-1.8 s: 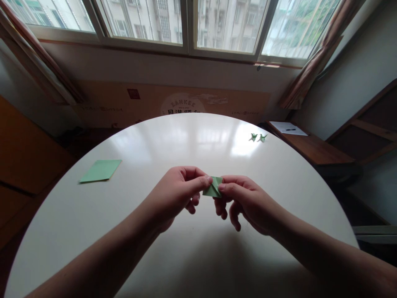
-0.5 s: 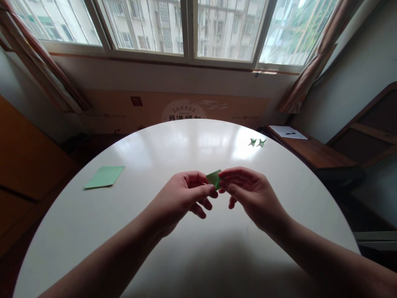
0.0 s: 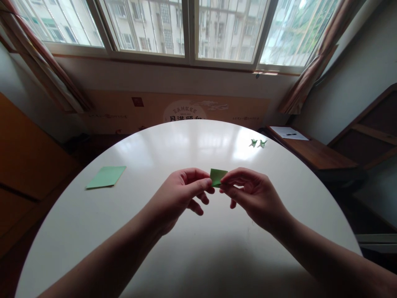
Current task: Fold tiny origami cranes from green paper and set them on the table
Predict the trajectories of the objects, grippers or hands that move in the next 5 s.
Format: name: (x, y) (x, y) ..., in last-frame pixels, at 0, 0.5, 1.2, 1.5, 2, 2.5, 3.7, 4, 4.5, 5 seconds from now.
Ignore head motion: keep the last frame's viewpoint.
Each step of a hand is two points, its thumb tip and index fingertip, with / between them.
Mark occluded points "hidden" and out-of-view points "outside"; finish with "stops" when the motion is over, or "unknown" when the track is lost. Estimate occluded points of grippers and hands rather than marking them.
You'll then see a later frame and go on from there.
left hand: (216, 181)/(214, 185) (216, 185)/(216, 187) (218, 189)/(219, 188) (219, 188)/(220, 189) (220, 185)/(214, 179) (217, 185)/(212, 185) (219, 188)/(217, 198) (220, 187)/(219, 196) (219, 185)/(217, 196) (224, 188)/(222, 196)
right hand: (220, 188)/(221, 186) (217, 191)/(220, 192) (222, 188)/(225, 184) (226, 184)/(227, 183) (223, 189)/(227, 186) (223, 185)/(228, 187) (222, 190)/(228, 180) (224, 185)/(232, 177) (223, 182)/(225, 191) (225, 180)/(233, 192)

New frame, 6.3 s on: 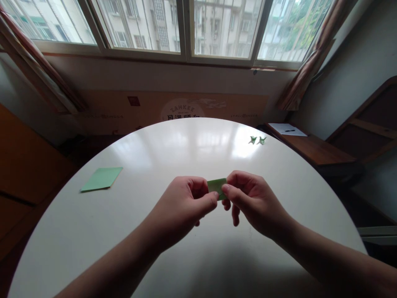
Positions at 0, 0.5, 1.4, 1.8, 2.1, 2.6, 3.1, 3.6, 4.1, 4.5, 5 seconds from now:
folded green origami paper: (217, 188) (221, 185) (216, 182) (217, 186) (216, 191) (219, 201) (221, 197) (221, 196) (221, 197) (218, 195) (211, 189)
left hand: (218, 197)/(214, 209) (211, 206)/(209, 209) (222, 194)/(215, 200) (220, 192)/(217, 201) (218, 193)/(218, 200) (219, 193)/(218, 201) (218, 197)/(220, 205) (219, 197)/(219, 204) (216, 196)/(217, 203) (216, 193)/(215, 202) (210, 182)/(208, 190)
right hand: (221, 188)/(225, 198) (225, 182)/(230, 193) (225, 187)/(219, 189) (222, 189)/(226, 197) (218, 191)/(225, 199) (217, 190)/(221, 196) (220, 197)/(220, 196) (220, 197)/(221, 199) (218, 199)/(222, 202) (222, 196)/(223, 198) (229, 177)/(224, 183)

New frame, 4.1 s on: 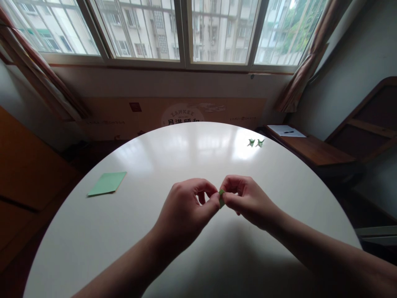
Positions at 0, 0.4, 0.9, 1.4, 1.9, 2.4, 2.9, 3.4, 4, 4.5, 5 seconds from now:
folded green origami paper: (221, 197) (219, 195) (212, 189) (213, 193) (216, 185) (217, 191) (223, 188) (221, 187) (220, 185) stops
left hand: (217, 196)/(218, 203) (217, 193)/(216, 201) (211, 183)/(209, 190) (216, 185)/(214, 191) (217, 187)/(215, 190) (217, 187)/(218, 197) (214, 189)/(219, 187) (214, 191)/(219, 190) (221, 189)/(215, 186) (220, 191)/(218, 184) (212, 191)/(216, 185)
right hand: (219, 199)/(223, 202) (223, 196)/(224, 198) (229, 178)/(224, 183) (215, 198)/(219, 201) (214, 192)/(224, 200) (218, 188)/(222, 193) (224, 184)/(227, 189) (221, 185)/(223, 190) (219, 187)/(220, 192) (221, 185)/(220, 190) (222, 183)/(219, 189)

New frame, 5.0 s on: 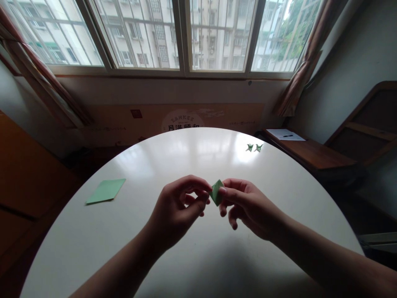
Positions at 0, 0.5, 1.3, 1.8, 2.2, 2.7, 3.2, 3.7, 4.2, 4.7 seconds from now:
left hand: (209, 198)/(213, 192) (214, 198)/(216, 198) (219, 195)/(216, 192) (220, 189)/(216, 197) (220, 192)/(215, 201) (221, 194)/(221, 194) (218, 192)/(216, 197) (217, 191)/(216, 199) (215, 190)/(215, 201) (219, 191)/(220, 202)

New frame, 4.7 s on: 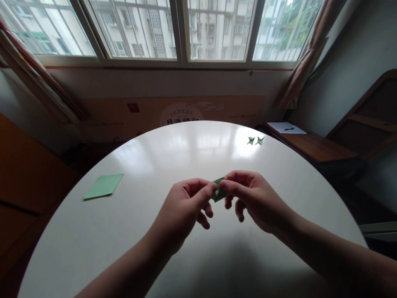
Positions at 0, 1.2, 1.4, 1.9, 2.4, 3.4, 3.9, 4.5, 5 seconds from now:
left hand: (219, 185)/(221, 196) (219, 184)/(213, 201) (217, 183)/(219, 199) (214, 182)/(218, 195) (212, 181)/(213, 201) (217, 191)/(215, 202) (216, 186)/(217, 199) (223, 194)/(221, 203) (221, 192)/(218, 206)
right hand: (221, 187)/(221, 192) (218, 190)/(218, 195) (218, 188)/(220, 197) (217, 191)/(214, 192) (216, 192)/(211, 191) (216, 193)/(221, 200) (218, 193)/(222, 198) (219, 192)/(226, 198) (219, 193)/(223, 200)

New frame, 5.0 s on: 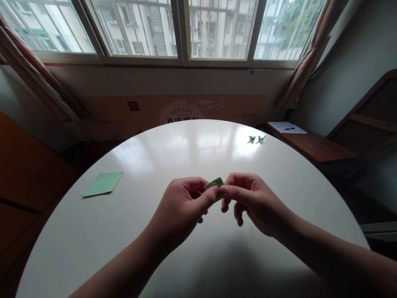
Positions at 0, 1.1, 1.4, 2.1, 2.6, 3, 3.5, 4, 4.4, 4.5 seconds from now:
folded green origami paper: (216, 187) (216, 188) (217, 190) (221, 197) (219, 195) (220, 195) (218, 197) (217, 196) (217, 193) (218, 192)
left hand: (222, 190)/(219, 204) (222, 188)/(214, 207) (224, 191)/(218, 208) (219, 193)/(221, 199) (222, 196)/(221, 207) (221, 192)/(219, 198) (219, 190)/(218, 195) (219, 196)/(213, 198) (220, 198)/(212, 202) (219, 200)/(216, 202)

